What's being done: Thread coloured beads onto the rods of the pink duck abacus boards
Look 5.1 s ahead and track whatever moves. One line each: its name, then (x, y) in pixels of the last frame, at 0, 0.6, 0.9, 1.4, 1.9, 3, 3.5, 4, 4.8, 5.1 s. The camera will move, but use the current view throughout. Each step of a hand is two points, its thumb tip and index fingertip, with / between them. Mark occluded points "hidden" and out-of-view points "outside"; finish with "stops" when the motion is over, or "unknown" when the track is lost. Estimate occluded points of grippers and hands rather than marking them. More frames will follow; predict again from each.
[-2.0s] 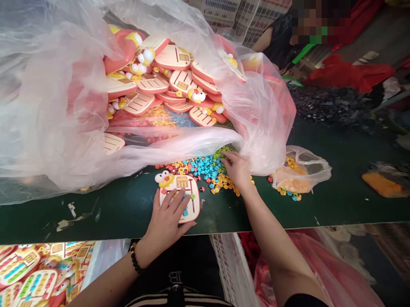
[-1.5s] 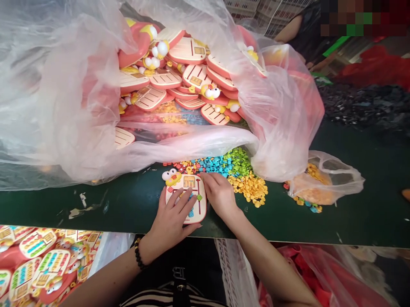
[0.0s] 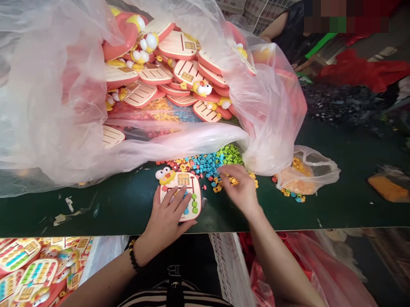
green bead: hidden (228, 161) (211, 167) (191, 175) (193, 192) stops
yellow bead: hidden hidden hidden hidden hidden hidden (234, 185) (210, 185) (192, 177) (192, 177)
right hand: (222, 173)/(214, 171) (228, 163)/(224, 159) (212, 168)/(208, 164) (194, 182)/(186, 180) (222, 167)/(219, 165) (242, 193)/(239, 193) (234, 185)/(230, 186) (212, 185)/(210, 183) (195, 178)/(190, 175) (194, 179)/(189, 176)

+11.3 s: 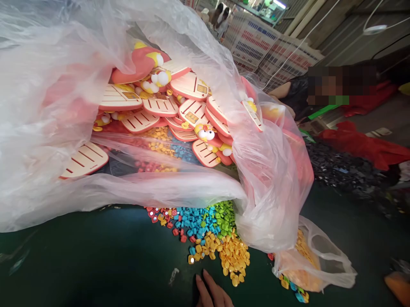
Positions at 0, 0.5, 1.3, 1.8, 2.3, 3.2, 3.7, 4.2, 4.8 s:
pink duck abacus board: (83, 160) (83, 160) (83, 160) (83, 155) (84, 158) (94, 254) (114, 270) (130, 262) (141, 261)
large translucent plastic bag of boards: (147, 119) (147, 119) (147, 119) (147, 119) (147, 119) (114, 118) (95, 115) stops

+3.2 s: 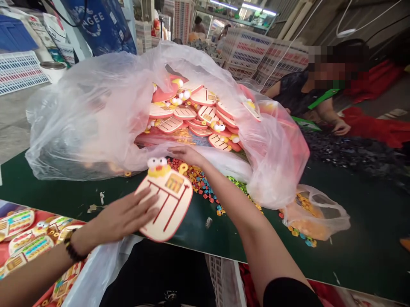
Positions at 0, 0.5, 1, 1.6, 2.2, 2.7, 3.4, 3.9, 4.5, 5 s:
pink duck abacus board: (164, 201) (170, 222) (179, 218) (186, 217) (184, 218) (185, 218) (185, 219) (177, 213) (186, 224) (186, 221)
left hand: (139, 213)/(160, 211) (154, 243)/(174, 229) (187, 246)/(186, 224) (192, 242)/(196, 219) (192, 242)/(192, 221) (194, 248)/(193, 210) (204, 249)/(197, 210) (186, 240)/(181, 201) (189, 249)/(182, 208) (188, 245)/(183, 212)
right hand: (171, 153)/(165, 150) (169, 183)/(165, 176) (184, 172)/(181, 173) (205, 186)/(207, 186) (192, 216)/(192, 195) (211, 204)/(207, 197) (211, 200)/(207, 194) (194, 212)/(190, 199) (189, 213)/(187, 210) (193, 223)/(190, 208)

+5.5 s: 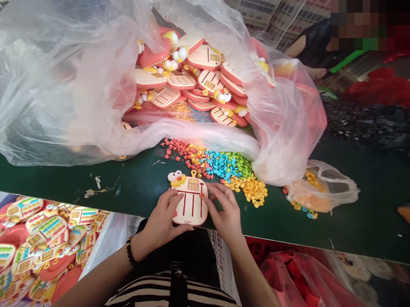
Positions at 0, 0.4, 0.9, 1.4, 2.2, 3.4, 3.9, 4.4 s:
left hand: (189, 223)/(183, 196) (189, 223)/(187, 198) (189, 220)/(184, 195) (196, 223)/(195, 196) (188, 213)/(187, 188) (193, 225)/(186, 190) (188, 220)/(184, 194) (185, 220)/(171, 185)
right hand: (205, 197)/(202, 182) (190, 191)/(184, 190) (215, 175)/(210, 173) (207, 192)/(201, 180) (190, 206)/(180, 191) (202, 192)/(198, 181) (190, 197)/(184, 182) (181, 195)/(170, 186)

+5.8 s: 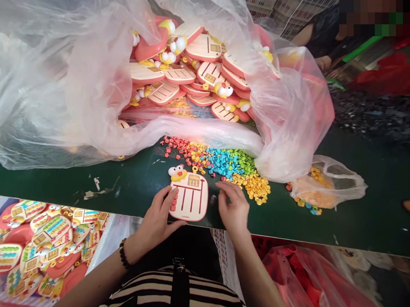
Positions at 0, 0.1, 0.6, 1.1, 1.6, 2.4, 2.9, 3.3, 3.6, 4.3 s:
yellow bead: hidden (224, 192) (200, 177) (199, 178) (201, 176) hidden hidden hidden hidden hidden
left hand: (183, 217)/(176, 189) (187, 221)/(183, 193) (197, 220)/(196, 201) (196, 219)/(195, 200) (196, 219)/(195, 200) (195, 218)/(187, 189) (198, 224)/(194, 196) (196, 222)/(194, 203) (195, 223)/(191, 198) (197, 231)/(191, 193)
right hand: (222, 192)/(211, 186) (226, 193)/(222, 187) (202, 180)/(196, 179) (197, 177)/(196, 180) (202, 177)/(197, 173) (192, 203)/(184, 191) (202, 174)/(197, 171) (201, 190)/(195, 179) (197, 201)/(193, 187) (204, 169)/(197, 166)

